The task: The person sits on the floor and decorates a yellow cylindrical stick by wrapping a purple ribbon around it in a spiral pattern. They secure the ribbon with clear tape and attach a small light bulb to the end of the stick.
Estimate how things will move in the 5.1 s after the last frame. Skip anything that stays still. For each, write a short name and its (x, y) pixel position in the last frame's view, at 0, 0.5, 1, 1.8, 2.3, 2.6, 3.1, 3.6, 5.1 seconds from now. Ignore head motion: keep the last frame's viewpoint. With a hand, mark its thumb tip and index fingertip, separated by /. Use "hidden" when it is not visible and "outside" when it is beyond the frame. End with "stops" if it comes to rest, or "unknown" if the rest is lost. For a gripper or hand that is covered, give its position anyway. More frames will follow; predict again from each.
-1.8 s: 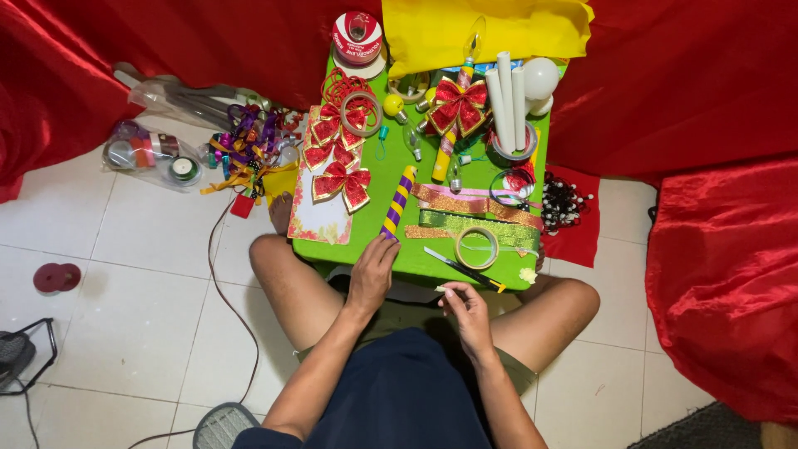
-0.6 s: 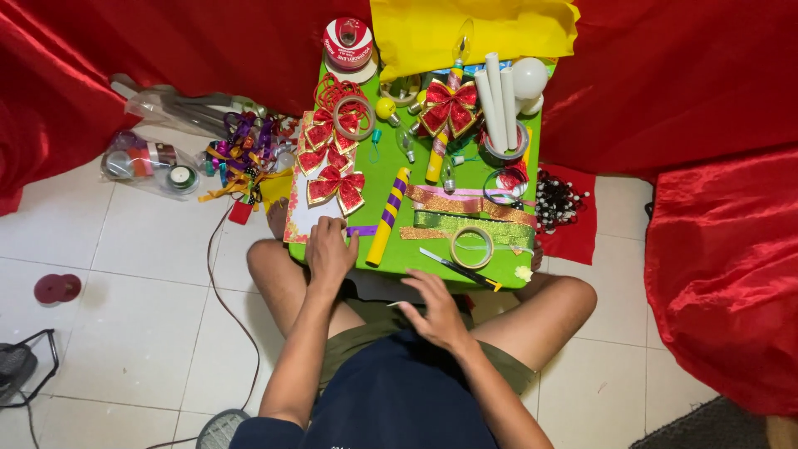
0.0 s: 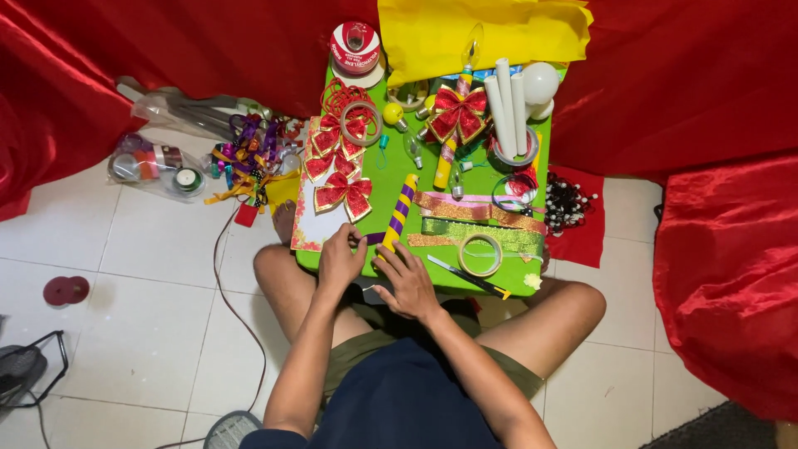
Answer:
yellow stick with purple spiral: (398, 221) (400, 219) (400, 220) (402, 219) (403, 220) (402, 222) (394, 220) (380, 244) (398, 267)
purple ribbon: (398, 218) (401, 215) (401, 218) (405, 216) (406, 218) (406, 217) (396, 216) (378, 239) (388, 259)
small piece of clear tape: (368, 288) hidden hidden (379, 300) (377, 300) (375, 301) (380, 304) (405, 323) hidden
left hand: (365, 243)/(358, 240) (389, 251)/(390, 244) (392, 247)/(392, 229) (404, 252)/(403, 237) (397, 248)/(397, 227) (399, 235)/(385, 217) (400, 233)/(389, 225) (385, 252)/(383, 241) (411, 280)/(400, 260)
right hand: (373, 288)/(372, 260) (373, 288)/(377, 260) (375, 292)/(376, 268) (382, 300)/(391, 277) (380, 299)/(391, 276) (380, 301)/(389, 277) (383, 302)/(391, 281) (410, 324)/(412, 304) (453, 274)/(423, 269)

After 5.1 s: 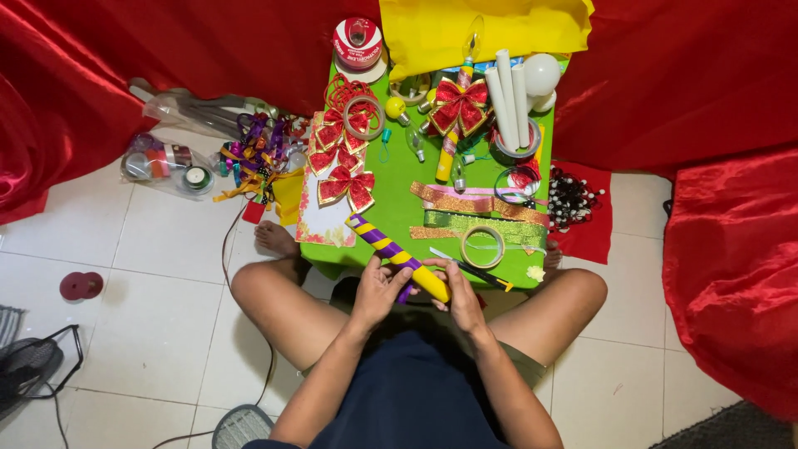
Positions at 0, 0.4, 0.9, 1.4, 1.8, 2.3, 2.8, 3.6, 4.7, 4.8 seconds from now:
yellow stick with purple spiral: (399, 258) (399, 257) (390, 260) (384, 258) (383, 254) (382, 255) stops
purple ribbon: (388, 249) (388, 249) (380, 255) (371, 254) (372, 253) (371, 251) (374, 251) (377, 251) (377, 257) (376, 258)
small piece of clear tape: hidden hidden hidden (435, 303) (399, 317) (401, 316) (405, 311) (407, 310) (416, 305) (428, 292)
right hand: (452, 263)/(423, 259) (458, 264)/(433, 259) (445, 275)/(427, 254) (444, 310)/(438, 274) (404, 322)/(412, 287) (406, 318)/(413, 281) (408, 313)/(417, 276) (411, 312)/(420, 277) (424, 305)/(424, 269) (434, 295)/(439, 265)

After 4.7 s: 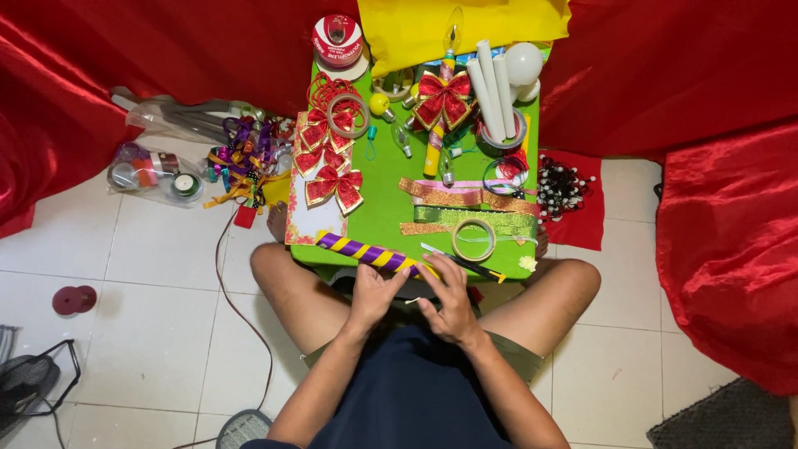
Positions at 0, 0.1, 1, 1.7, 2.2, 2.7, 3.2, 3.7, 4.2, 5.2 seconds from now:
yellow stick with purple spiral: (377, 257) (378, 258) (384, 271) (380, 265) (390, 267) (392, 267) (386, 238) (382, 226) (381, 225) (379, 232)
purple ribbon: (370, 254) (370, 256) (372, 269) (370, 264) (379, 266) (381, 266) (377, 234) (372, 222) (371, 219) (372, 227)
small piece of clear tape: (411, 301) (422, 287) (423, 270) (417, 270) hidden hidden hidden hidden hidden hidden
left hand: (407, 272)/(392, 253) (409, 273)/(394, 255) (418, 275)/(404, 261) (412, 273)/(398, 260) (421, 277)/(409, 263) (423, 277)/(413, 260) (411, 256)/(400, 237) (404, 239)/(388, 226) (403, 238)/(389, 227) (371, 221)/(391, 218)
right hand: (419, 300)/(418, 265) (429, 290)/(433, 260) (425, 279)/(429, 276) (431, 283)/(441, 267) (425, 277)/(434, 257) (430, 271)/(431, 266) (426, 252)/(427, 243) (414, 257)/(407, 241) (415, 254)/(421, 235) (407, 260)/(407, 238)

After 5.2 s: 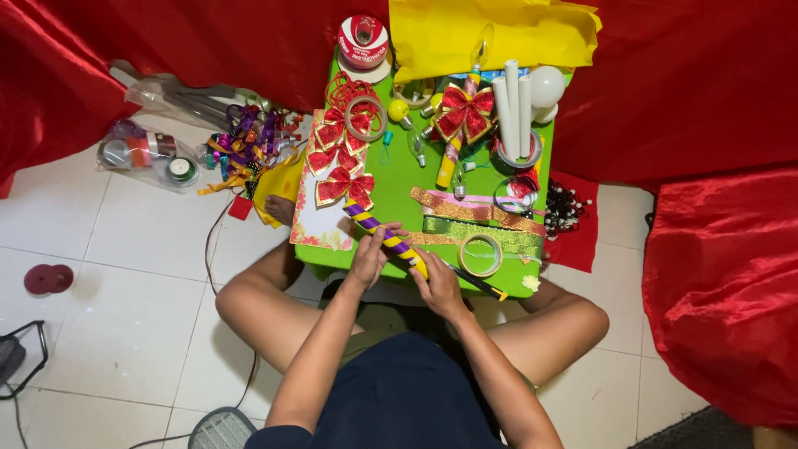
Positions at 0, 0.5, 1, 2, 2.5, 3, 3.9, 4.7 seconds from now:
yellow stick with purple spiral: (387, 239) (387, 239) (396, 235) (389, 212) (391, 214) (400, 229) (380, 231) (379, 232)
purple ribbon: (380, 233) (382, 234) (390, 230) (391, 205) (393, 205) (400, 224) (379, 223) (381, 222)
teal bulb socket with wire: (387, 137) (387, 137) (387, 137) (387, 137) (387, 137) (387, 137) (385, 136) (451, 213)
left hand: (380, 228)/(399, 226) (380, 227)/(398, 227) (389, 235)/(396, 222) (391, 219)/(379, 196) (395, 222)/(383, 198) (396, 237)/(404, 217) (374, 235)/(383, 220) (373, 229)/(391, 217)
right hand: (413, 270)/(414, 248) (413, 271)/(414, 248) (419, 269)/(419, 246) (405, 284)/(414, 254) (409, 282)/(413, 259) (417, 276)/(412, 259) (377, 147)/(389, 122) (444, 222)/(449, 201)

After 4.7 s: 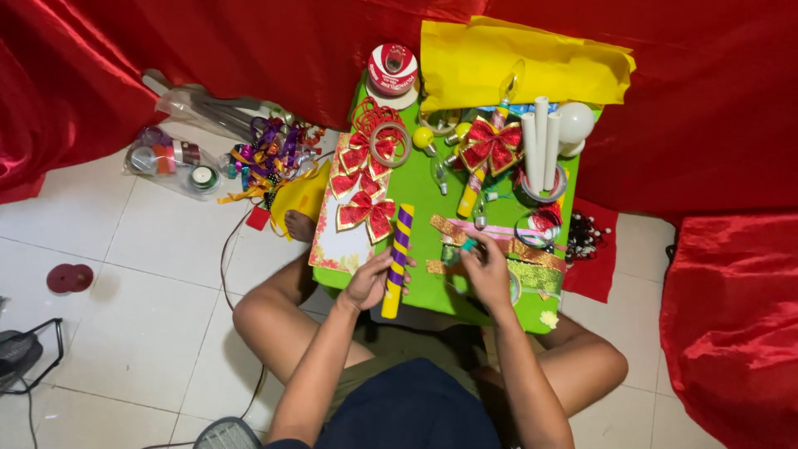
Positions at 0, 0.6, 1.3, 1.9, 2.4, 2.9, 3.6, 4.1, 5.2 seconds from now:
yellow stick with purple spiral: (398, 261) (442, 323) (449, 338) (453, 338) (450, 336) (451, 337) (450, 337) (449, 336) (386, 258)
purple ribbon: (400, 251) (447, 320) (454, 336) (457, 336) (454, 334) (455, 335) (454, 335) (453, 334) (386, 246)
teal bulb socket with wire: (470, 244) (523, 300) (517, 311) (512, 312) (511, 308) (511, 308) (507, 309) (505, 311) (428, 281)
left hand: (392, 258)/(410, 246) (437, 339)/(446, 314) (439, 352)/(451, 330) (440, 353)/(452, 331) (439, 351)/(450, 328) (440, 353)/(452, 330) (439, 354)/(451, 331) (438, 353)/(449, 330) (394, 263)/(394, 251)
right hand: (464, 255)/(470, 233) (518, 312)/(532, 290) (510, 322)/(528, 303) (505, 326)/(521, 303) (503, 321)/(517, 297) (494, 324)/(514, 295) (508, 320)/(512, 298) (503, 324)/(511, 301) (435, 295)/(438, 284)

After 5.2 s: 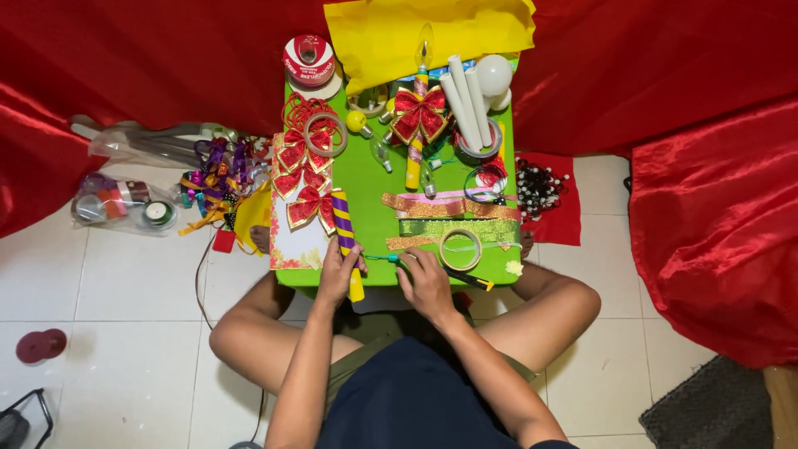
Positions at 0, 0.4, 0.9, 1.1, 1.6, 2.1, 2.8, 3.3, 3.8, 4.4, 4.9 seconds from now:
yellow stick with purple spiral: (347, 244) (356, 245) (364, 234) (365, 233) (361, 233) (359, 233) (359, 231) (358, 230) (356, 230) (354, 238) (354, 238)
purple ribbon: (344, 232) (354, 231) (364, 223) (364, 223) (361, 224) (358, 224) (358, 222) (357, 220) (356, 221) (354, 230) (354, 230)
left hand: (355, 247)/(354, 236) (362, 249)/(353, 236) (368, 236)/(351, 216) (370, 236)/(351, 218) (368, 247)/(351, 222) (366, 247)/(349, 224) (365, 246)/(350, 223) (365, 244)/(349, 223) (365, 244)/(350, 224) (416, 310)/(401, 258) (415, 356)/(423, 283)
right hand: (400, 268)/(400, 257) (450, 289)/(447, 281) (456, 284)/(452, 276) (454, 282)/(451, 275) (438, 267)/(436, 260) (412, 260)/(412, 246) (435, 203)/(438, 187) (435, 177)/(436, 166) (403, 268)/(398, 259) (422, 319)/(407, 263) (453, 364)/(419, 287)

